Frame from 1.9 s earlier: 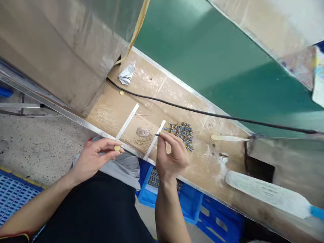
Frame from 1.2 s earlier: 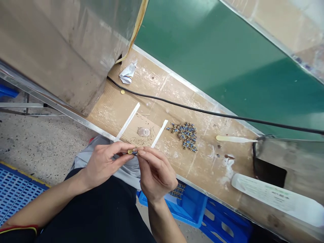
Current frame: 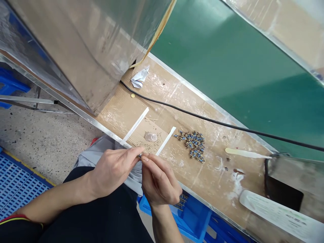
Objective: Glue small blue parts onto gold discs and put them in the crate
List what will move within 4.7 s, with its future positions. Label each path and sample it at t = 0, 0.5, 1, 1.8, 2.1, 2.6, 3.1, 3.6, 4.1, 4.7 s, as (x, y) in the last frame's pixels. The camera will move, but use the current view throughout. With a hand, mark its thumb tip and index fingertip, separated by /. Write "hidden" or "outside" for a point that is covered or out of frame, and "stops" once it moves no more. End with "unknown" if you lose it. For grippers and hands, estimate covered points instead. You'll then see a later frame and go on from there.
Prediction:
small gold disc: (138, 157) (141, 159) (144, 161) hidden hidden hidden hidden hidden hidden hidden
small blue and gold part: (140, 157) (144, 162) (143, 169) hidden hidden hidden hidden hidden hidden hidden
left hand: (138, 156)/(145, 149) (138, 161)/(147, 157) (137, 161)/(145, 162) (156, 171)/(154, 160) (156, 184)/(156, 173) (143, 181)/(143, 174) (143, 181)/(142, 174) stops
right hand: (142, 160)/(145, 158) (142, 168)/(141, 172) (146, 163)/(148, 163) (154, 171)/(154, 169) (187, 196)/(184, 190) (183, 197)/(188, 200) (183, 206)/(188, 208) (179, 201)/(185, 202) stops

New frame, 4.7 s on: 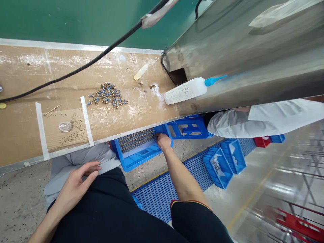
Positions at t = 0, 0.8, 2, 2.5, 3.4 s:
left hand: (97, 170)/(100, 164) (96, 171)/(99, 165) (97, 170)/(99, 165) (97, 171)/(100, 165) (83, 174)/(89, 167)

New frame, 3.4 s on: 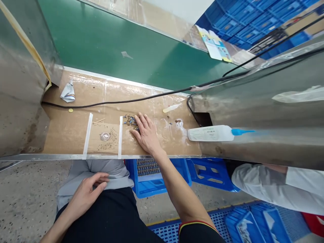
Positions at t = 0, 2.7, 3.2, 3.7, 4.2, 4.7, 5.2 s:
small gold disc: hidden hidden hidden (57, 190) (88, 158) (90, 152) (90, 152)
small blue and gold part: hidden hidden hidden hidden (123, 140) (110, 138) (108, 138)

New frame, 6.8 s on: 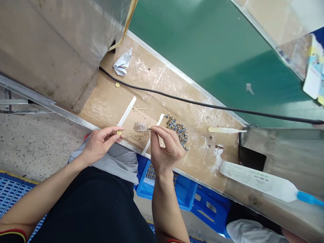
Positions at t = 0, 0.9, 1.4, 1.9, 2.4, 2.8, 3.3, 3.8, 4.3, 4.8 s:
small gold disc: (119, 133) (128, 143) (131, 145) (130, 147) hidden hidden hidden hidden (134, 155) (136, 158)
small blue and gold part: (149, 129) (143, 142) (135, 145) (134, 148) (132, 150) (131, 151) (134, 157) (131, 160) (135, 162) (136, 166)
left hand: (119, 136)/(124, 129) (130, 146)/(136, 138) (132, 148)/(141, 141) (131, 150)/(140, 141) (128, 153)/(142, 141) (127, 154)/(140, 140) (130, 157)/(141, 152) (127, 156)/(136, 155) (132, 157)/(138, 155) (132, 159)/(134, 159)
right hand: (154, 131)/(151, 128) (147, 144)/(147, 143) (140, 147)/(138, 146) (139, 149)/(137, 148) (136, 155)/(135, 153) (136, 155)/(135, 154) (134, 166)/(135, 169) unknown

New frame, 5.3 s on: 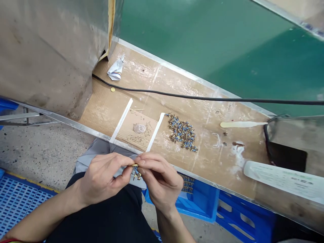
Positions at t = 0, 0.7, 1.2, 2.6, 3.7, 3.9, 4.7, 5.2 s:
small gold disc: (135, 165) (136, 169) (134, 173) (131, 165) (126, 166) (126, 165) (128, 167) (127, 169)
small blue and gold part: (137, 173) (136, 176) (134, 181) (130, 172) (122, 162) (124, 163) (129, 175) (127, 176)
left hand: (129, 164)/(134, 166) (130, 167)/(137, 169) (129, 170)/(133, 177) (129, 167)/(127, 171) (127, 167)/(124, 171) (126, 165)/(122, 170) (124, 168)/(128, 167) (122, 168)/(125, 171)
right hand: (138, 165)/(137, 165) (139, 168)/(138, 169) (137, 172)/(136, 174) (134, 166)/(133, 168) (128, 164)/(126, 163) (127, 165)/(125, 164) (128, 168)/(133, 163) (128, 169)/(132, 166)

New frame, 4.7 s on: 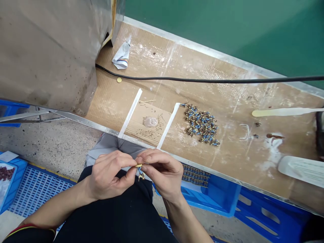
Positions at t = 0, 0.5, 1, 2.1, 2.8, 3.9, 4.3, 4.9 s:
small gold disc: (139, 165) (138, 167) (138, 168) (145, 172) (156, 180) hidden hidden hidden
small blue and gold part: (140, 173) (139, 175) (138, 177) (147, 180) (157, 190) hidden hidden hidden
left hand: (134, 165)/(139, 166) (132, 165)/(137, 170) (133, 166)/(136, 172) (139, 172)/(144, 174) (148, 177)/(155, 184) (166, 178)/(160, 174) stops
right hand: (139, 166)/(145, 162) (139, 167)/(144, 165) (140, 168)/(142, 170) (144, 171)/(153, 170) (155, 178)/(165, 184) (167, 173)/(164, 169) (157, 167)/(160, 165) (159, 170)/(159, 169)

